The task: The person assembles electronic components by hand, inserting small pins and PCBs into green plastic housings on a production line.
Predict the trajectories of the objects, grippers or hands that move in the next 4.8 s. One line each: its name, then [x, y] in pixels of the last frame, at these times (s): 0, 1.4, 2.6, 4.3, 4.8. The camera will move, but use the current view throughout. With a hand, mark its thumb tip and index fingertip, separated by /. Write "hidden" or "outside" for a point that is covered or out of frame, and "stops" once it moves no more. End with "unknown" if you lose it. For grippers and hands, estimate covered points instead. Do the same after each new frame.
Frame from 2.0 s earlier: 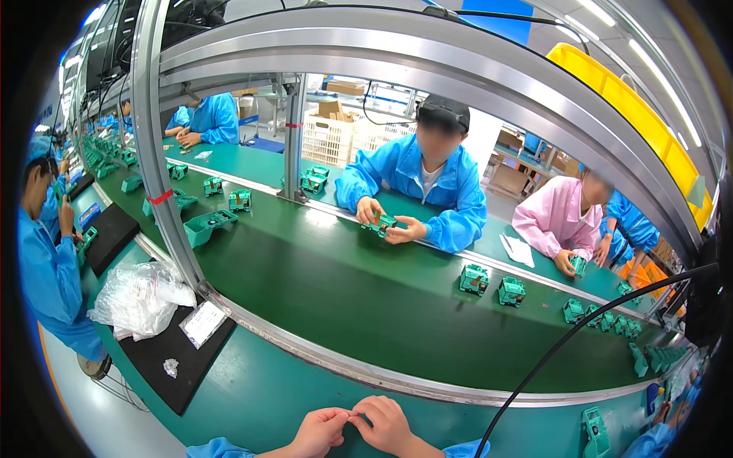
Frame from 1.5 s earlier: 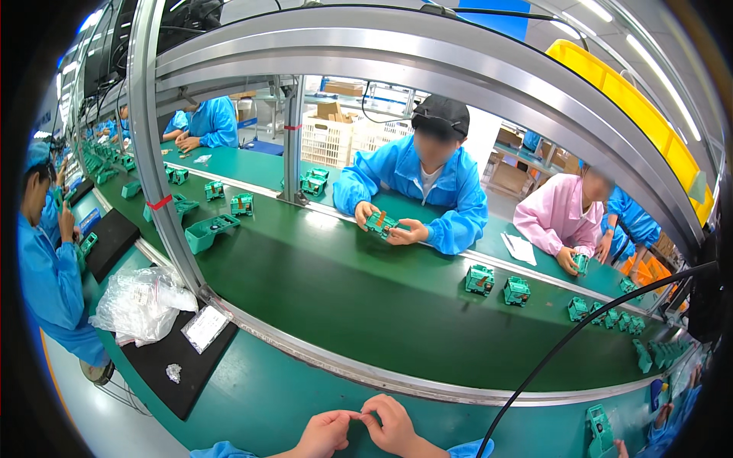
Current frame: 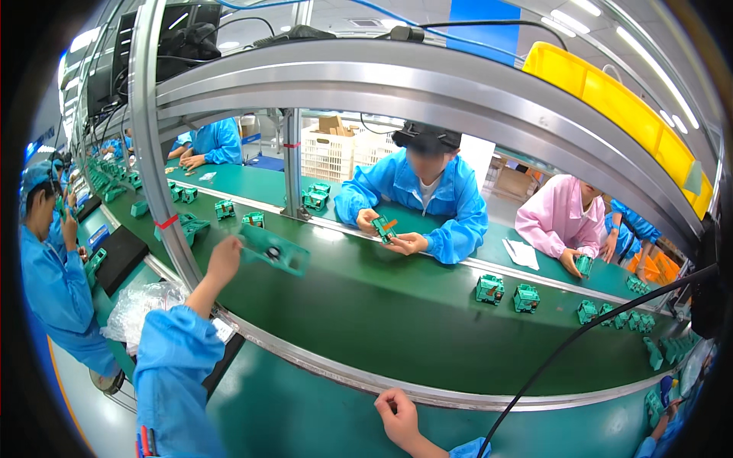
green plastic housing with speaker: [273, 250] [400, 446] [381, 452] stops
left hand: [235, 246]/[235, 248] outside outside outside outside
right hand: [378, 402]/[380, 403] [459, 424]/[464, 426] [426, 442]/[433, 440] [428, 438]/[431, 437] [427, 439]/[428, 436]

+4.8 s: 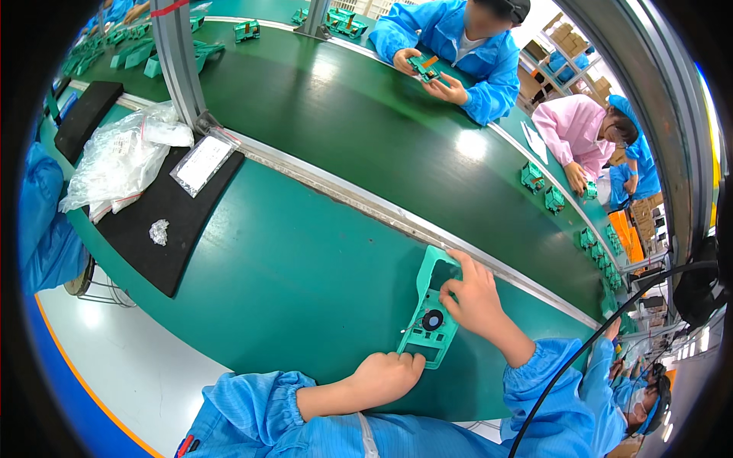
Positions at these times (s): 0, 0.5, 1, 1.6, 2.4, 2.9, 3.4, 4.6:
green plastic housing with speaker: [433, 310] [434, 307] [456, 317] hidden hidden hidden hidden hidden
green plastic housing with speaker: [202, 54] [202, 54] [202, 54] [202, 54] [202, 54] [202, 54] [202, 54] [215, 61]
left hand: [406, 370]/[408, 365] [404, 368]/[411, 357] [395, 336]/[403, 339] [376, 302]/[385, 307] [398, 322]/[410, 318] [381, 307]/[387, 321] [385, 313]/[389, 316] [227, 65]/[228, 58]
right hand: [447, 298]/[449, 295] [446, 293]/[447, 284] [495, 322]/[494, 318] [561, 343]/[569, 346] [397, 322]/[393, 320] [401, 307]/[406, 303] [400, 312]/[402, 310] [398, 291]/[403, 290]

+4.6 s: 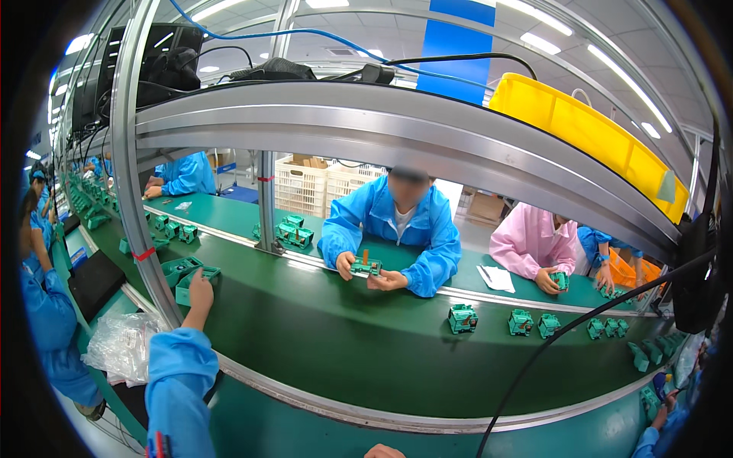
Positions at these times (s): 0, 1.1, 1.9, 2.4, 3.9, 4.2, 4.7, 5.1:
green plastic housing with speaker: [197, 284] outside outside outside outside hidden hidden hidden
left hand: [209, 283]/[210, 276] [361, 434]/[365, 430] outside outside [332, 455]/[364, 456] outside outside outside
right hand: outside outside outside/[422, 455] [421, 450]/[417, 444] outside outside stops

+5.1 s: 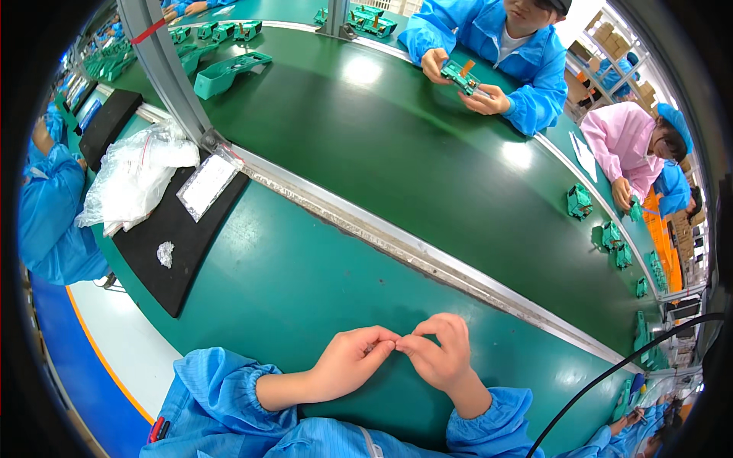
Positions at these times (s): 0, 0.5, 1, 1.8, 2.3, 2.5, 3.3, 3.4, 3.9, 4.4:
green plastic housing with speaker: [230, 73] [230, 73] [230, 73] [230, 73] [230, 73] [230, 73] [284, 74] [323, 88] [452, 362] [439, 357]
left hand: [393, 343]/[399, 340] [393, 341]/[402, 341] [387, 341]/[383, 351] [392, 342]/[387, 352] [366, 282]/[378, 294] [264, 85]/[277, 79] [263, 85]/[262, 84] [292, 98]/[290, 96] [417, 313]/[427, 311] [383, 403]/[416, 390]
right hand: [402, 345]/[407, 341] [399, 339]/[407, 335] [395, 348]/[400, 345] [399, 347]/[406, 345] [419, 345]/[425, 345] [427, 337]/[431, 337] [416, 325]/[422, 326] [430, 320]/[436, 322] [461, 362]/[463, 361] [458, 333]/[463, 331]

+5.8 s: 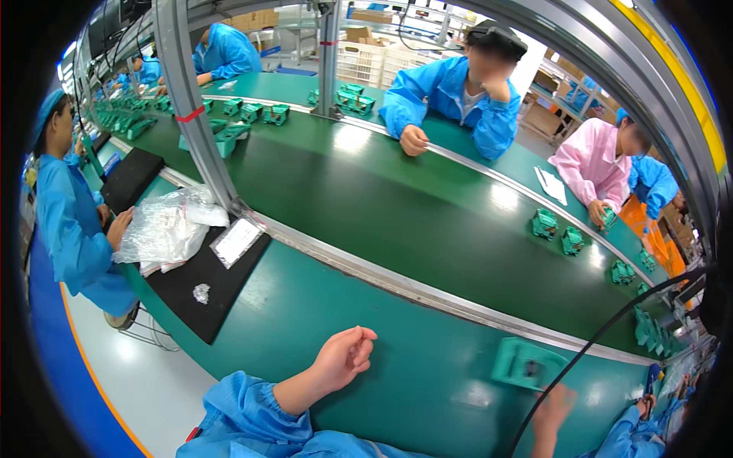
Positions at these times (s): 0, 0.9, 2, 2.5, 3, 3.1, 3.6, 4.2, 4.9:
green plastic housing with speaker: [530, 365] [601, 396] [601, 396] hidden hidden hidden hidden hidden hidden
green plastic housing with speaker: [233, 137] [233, 137] [233, 137] [233, 137] [233, 137] [233, 137] [233, 137] [245, 142] [248, 145]
left hand: [360, 332]/[375, 341] [349, 321]/[376, 318] [371, 351]/[375, 353] [368, 340]/[375, 355] [349, 323]/[344, 353] [341, 318]/[338, 349] [313, 282]/[322, 281] [246, 151]/[244, 142] [250, 157]/[249, 155]
right hand: [541, 399]/[546, 390] [400, 360]/[404, 346] [383, 360]/[383, 353] [385, 351]/[389, 348] [402, 346]/[405, 348] [402, 347]/[405, 349] [401, 353]/[405, 353] [386, 349]/[389, 350] [384, 357]/[388, 357]

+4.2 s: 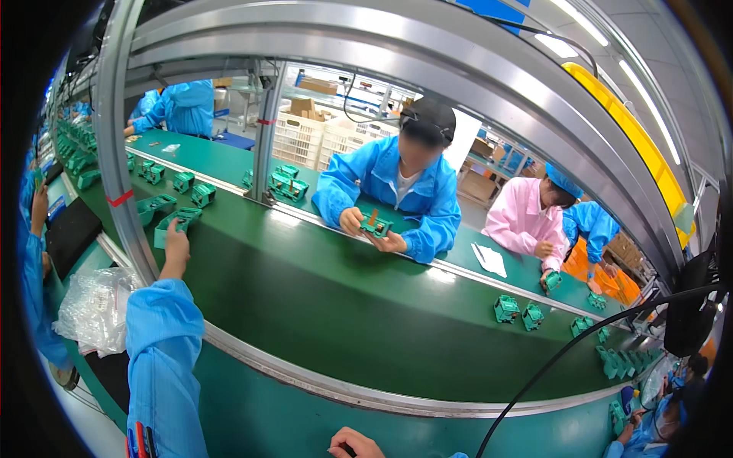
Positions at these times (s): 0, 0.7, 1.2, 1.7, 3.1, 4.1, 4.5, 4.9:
green plastic housing with speaker: [178, 224] [181, 227] [215, 221] [392, 457] outside [521, 448] [568, 439] [574, 447]
left hand: [179, 232]/[178, 221] [184, 238]/[183, 235] [199, 233]/[197, 231] [357, 436]/[364, 434] outside [317, 432]/[327, 438] [273, 399]/[283, 403] [312, 433]/[326, 437]
right hand: [333, 448]/[336, 449] [332, 456]/[335, 456] [336, 449]/[341, 449] [420, 451]/[417, 456] [414, 452]/[418, 449] outside [563, 450]/[578, 444] outside/[316, 451]

